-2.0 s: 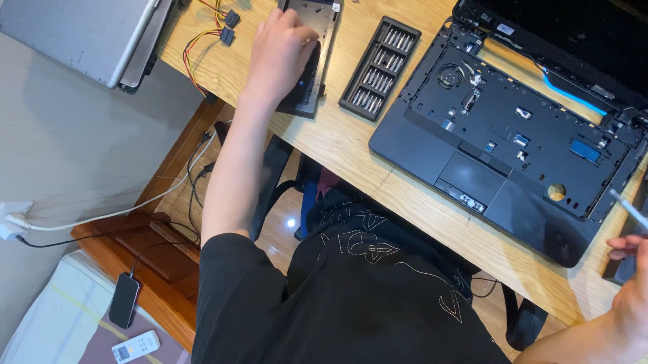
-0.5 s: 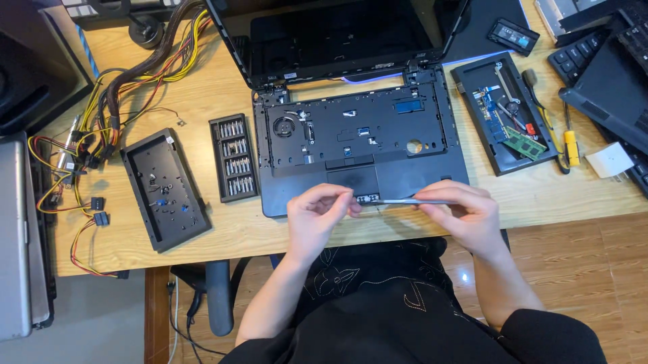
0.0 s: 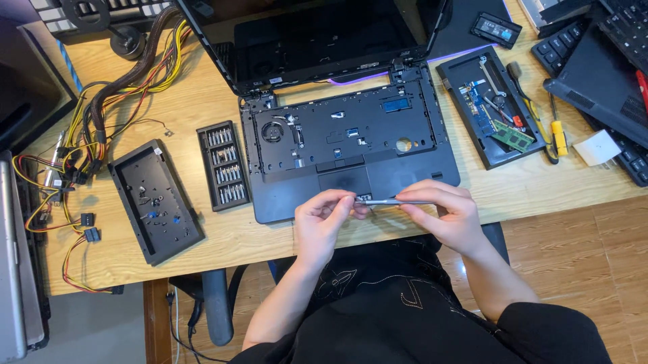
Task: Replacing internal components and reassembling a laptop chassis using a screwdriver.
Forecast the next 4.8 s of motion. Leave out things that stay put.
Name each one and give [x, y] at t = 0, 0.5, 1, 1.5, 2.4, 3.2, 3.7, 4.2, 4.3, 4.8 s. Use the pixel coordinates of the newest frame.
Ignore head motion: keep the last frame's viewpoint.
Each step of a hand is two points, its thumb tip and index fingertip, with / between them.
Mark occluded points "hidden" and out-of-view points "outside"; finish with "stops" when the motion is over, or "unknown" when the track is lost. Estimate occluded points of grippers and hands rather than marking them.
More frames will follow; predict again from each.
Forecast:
silver precision screwdriver: [400, 202] [399, 202] [401, 209] [404, 207] [346, 149] [314, 141] [306, 144] hidden hidden hidden
tiny black screw: [357, 201] [358, 201] [364, 211] [367, 213] [326, 162] [303, 153] [301, 155] hidden hidden hidden
left hand: [349, 200]/[355, 196] [351, 204]/[358, 199] [359, 215]/[358, 205] [367, 221]/[361, 209] [334, 196]/[317, 170] [331, 193]/[318, 169] [331, 193]/[318, 169] [330, 192]/[319, 168] stops
right hand: [405, 210]/[401, 198] [406, 207]/[403, 197] [409, 213]/[405, 202] [410, 209]/[407, 198] [362, 148]/[358, 139] [321, 142]/[322, 134] [311, 146]/[308, 137] [306, 146]/[316, 132] [306, 145]/[315, 129] [300, 147]/[310, 135]

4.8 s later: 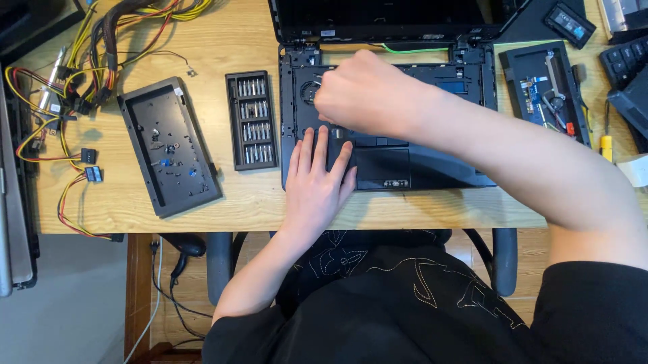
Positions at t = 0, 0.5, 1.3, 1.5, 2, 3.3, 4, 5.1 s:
right hand: [333, 119]/[346, 106] [334, 109]/[342, 102] [337, 119]/[341, 99] [332, 119]/[347, 96] [330, 120]/[342, 100] [334, 124]/[343, 102] [333, 121]/[352, 103] [339, 124]/[360, 105]

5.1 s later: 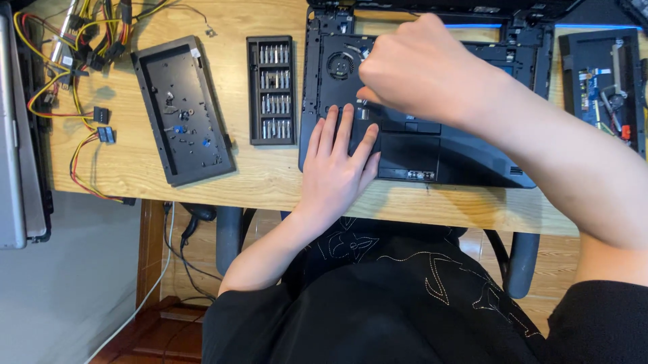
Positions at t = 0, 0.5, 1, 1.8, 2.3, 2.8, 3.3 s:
silver precision screwdriver: hidden hidden [364, 92] [364, 94] [467, 78] [477, 78] [462, 84]
left hand: [375, 156]/[372, 126] [373, 155]/[370, 126] [372, 156]/[369, 127] [372, 156]/[371, 128] [377, 159]/[377, 129] [422, 185]/[424, 147] [421, 183]/[423, 146]
right hand: [369, 100]/[396, 80] [364, 94]/[375, 79] [368, 103]/[391, 82] [367, 102]/[381, 86] [469, 83]/[469, 68] [482, 83]/[482, 67] [467, 83]/[489, 67]

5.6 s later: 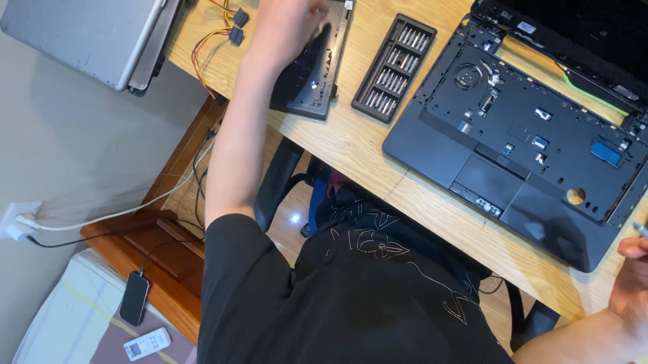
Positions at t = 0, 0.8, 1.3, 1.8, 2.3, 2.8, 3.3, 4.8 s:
silver precision screwdriver: [642, 230] outside outside [636, 241] [624, 247] [621, 244] [620, 245] [606, 241]
left hand: [324, 19]/[321, 13] [306, 48]/[309, 41] [287, 27]/[291, 19] [306, 32]/[307, 26] [308, 12]/[308, 10] [310, 23]/[313, 15] [349, 67]/[349, 30] outside/[328, 11]
right hand: outside/[636, 261] outside/[645, 280] outside/[643, 277] [641, 271]/[639, 262] [627, 269]/[629, 267] [626, 264]/[630, 264] [624, 264]/[627, 266] [616, 258]/[618, 258]

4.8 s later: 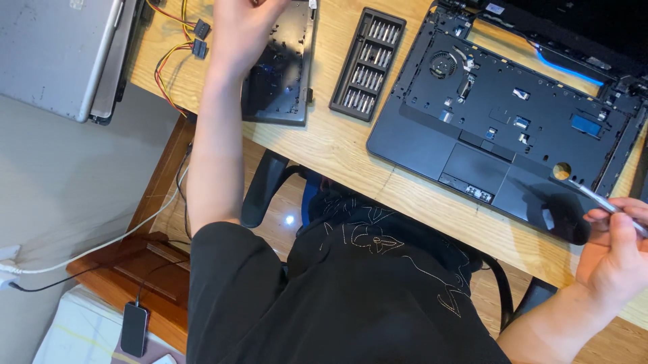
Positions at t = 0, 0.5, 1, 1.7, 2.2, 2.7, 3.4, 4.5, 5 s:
silver precision screwdriver: [604, 204] [592, 209] [567, 208] [564, 214] [554, 234] [553, 228] [552, 201] [450, 19] hidden
tiny black screw: hidden hidden [496, 167] [502, 179] [507, 213] [509, 210] [487, 181] [428, 43] hidden
left hand: outside/[284, 10] [308, 19]/[317, 19] [485, 162]/[494, 162] [489, 180]/[499, 172] [497, 218]/[506, 204] [499, 216]/[512, 201] [471, 189]/[484, 149] [429, 114]/[418, 64] [430, 115]/[418, 63]
right hand: [616, 220]/[618, 220] [611, 218]/[611, 216] [590, 219]/[605, 222] [569, 229]/[593, 228] [568, 244]/[587, 240] [557, 231]/[575, 232] [573, 211]/[586, 205] [453, 19]/[447, 4] [437, 18]/[441, 15]

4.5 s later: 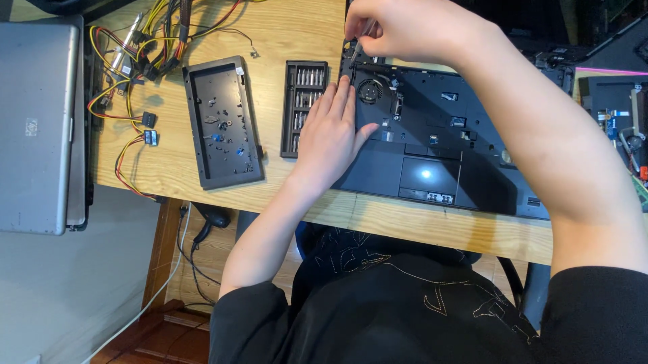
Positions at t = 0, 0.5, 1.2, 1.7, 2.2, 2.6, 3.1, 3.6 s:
silver precision screwdriver: [360, 44] hidden hidden hidden hidden hidden hidden [338, 34]
right hand: [363, 44]/[354, 32] [349, 47]/[352, 42] [340, 39]/[351, 23] [345, 38]/[349, 27] [345, 40]/[351, 25] [336, 43]/[346, 22] [347, 45]/[357, 25] [348, 41]/[345, 28]

